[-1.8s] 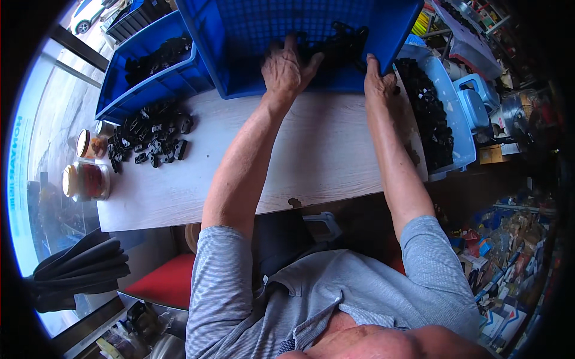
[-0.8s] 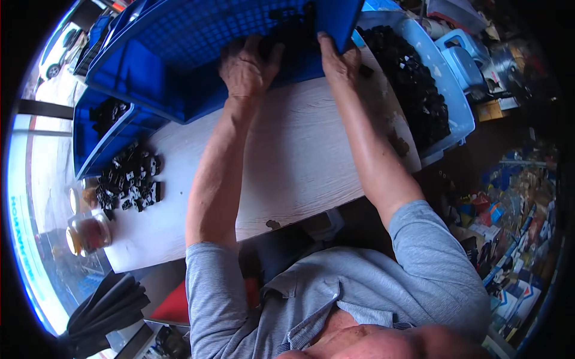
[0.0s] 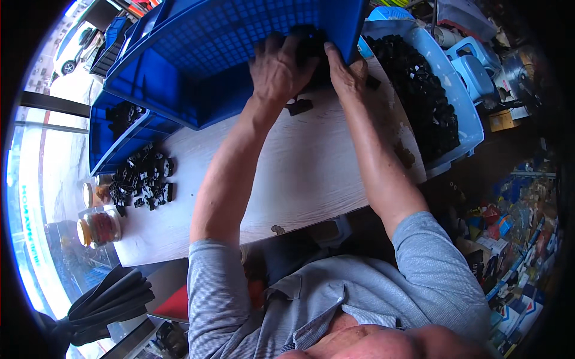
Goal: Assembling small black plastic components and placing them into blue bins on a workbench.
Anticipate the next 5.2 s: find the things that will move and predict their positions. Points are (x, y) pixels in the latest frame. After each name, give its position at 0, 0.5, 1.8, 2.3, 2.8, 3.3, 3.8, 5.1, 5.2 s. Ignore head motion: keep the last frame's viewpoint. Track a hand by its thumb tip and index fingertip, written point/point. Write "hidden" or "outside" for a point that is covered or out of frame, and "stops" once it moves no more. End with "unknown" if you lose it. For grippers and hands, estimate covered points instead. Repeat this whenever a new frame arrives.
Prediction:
large blue plastic bin: (238, 49) (239, 48) (237, 51) (238, 53) (241, 53) (240, 53) (245, 54) (246, 67) (243, 67)
bunch of black plastic parts: (304, 58) (310, 74) (298, 114) (302, 124) (297, 124) (289, 130) stops
left hand: (314, 59)/(301, 36) (313, 66)/(307, 55) (313, 65)/(308, 44) (302, 101)/(299, 86) (283, 94)/(273, 80) (207, 114)/(189, 102) (200, 115)/(184, 100) (194, 110)/(172, 98) (190, 110)/(164, 100)
right hand: (327, 43)/(331, 45) (327, 42)/(330, 47) (328, 42)/(333, 43) (327, 42)/(335, 43) (328, 41)/(335, 42) (331, 40)/(340, 43) (337, 35)/(345, 40) (339, 34)/(342, 28) (339, 32)/(341, 28)

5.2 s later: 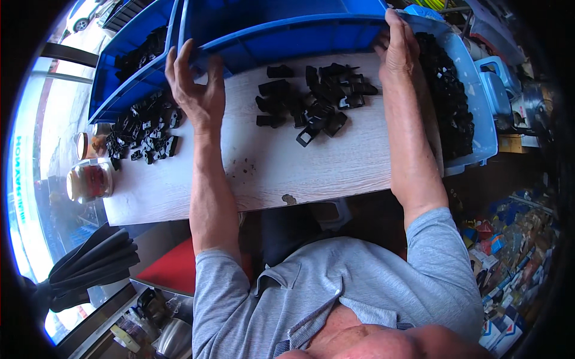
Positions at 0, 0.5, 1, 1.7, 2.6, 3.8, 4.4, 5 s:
bunch of black plastic parts: (314, 99) (319, 89) (315, 86) (313, 89) (306, 89) stops
left hand: (216, 57)/(190, 41) (341, 121)/(345, 98) (334, 107)/(334, 87) (328, 89)/(325, 73) (285, 162)/(289, 153) (248, 233)/(251, 233) (249, 239)/(253, 238) (267, 242)/(267, 239)
right hand: (388, 14)/(387, 13) (397, 32)/(398, 31) (375, 56)/(374, 51) (360, 68)/(365, 66) (293, 159)/(288, 155) (377, 129)/(378, 120) (405, 73)/(416, 68) (444, 80)/(446, 91)

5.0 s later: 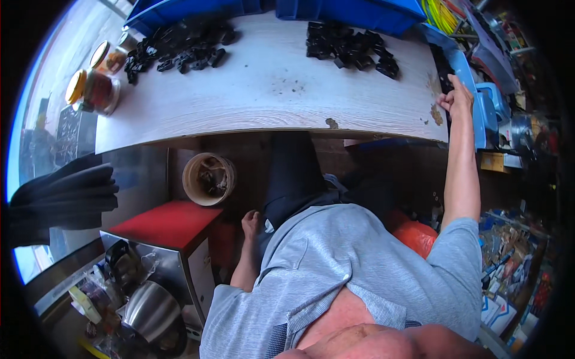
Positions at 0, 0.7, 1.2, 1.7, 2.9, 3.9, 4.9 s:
left hand: (257, 211)/(256, 209) (263, 233)/(261, 231) (275, 245)/(273, 244) (284, 245)/(283, 245) (276, 242)/(277, 241) (280, 226)/(280, 226) (282, 227)/(279, 229)
right hand: (448, 74)/(448, 83) (446, 78)/(450, 80) (438, 91)/(448, 90) (439, 92)/(449, 95) (440, 78)/(449, 83) (449, 86)/(456, 89) (451, 88)/(456, 90)

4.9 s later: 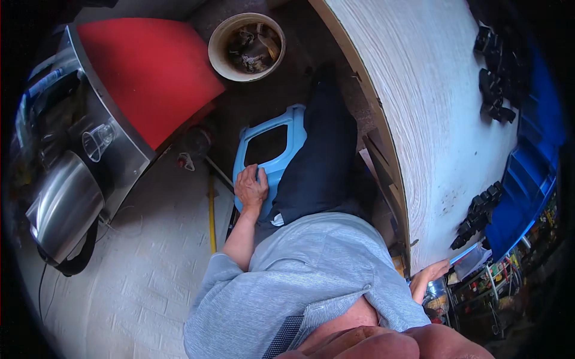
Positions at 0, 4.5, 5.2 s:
small black plastic buckle frame: hidden (296, 110) (482, 134)
left hand: (261, 170)/(255, 167) (293, 123)/(292, 117) (482, 80)/(503, 78)
right hand: (448, 261)/(447, 259) (446, 258)/(438, 259) (438, 251)/(437, 254)

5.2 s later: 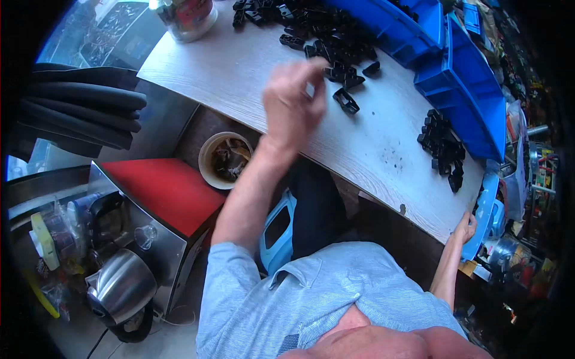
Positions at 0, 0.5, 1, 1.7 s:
small black plastic buckle frame: (346, 101) (346, 101) (350, 104) (360, 112)
left hand: (318, 77)/(323, 62) (288, 53)/(293, 40) (332, 101)/(351, 93) (340, 112)/(357, 104)

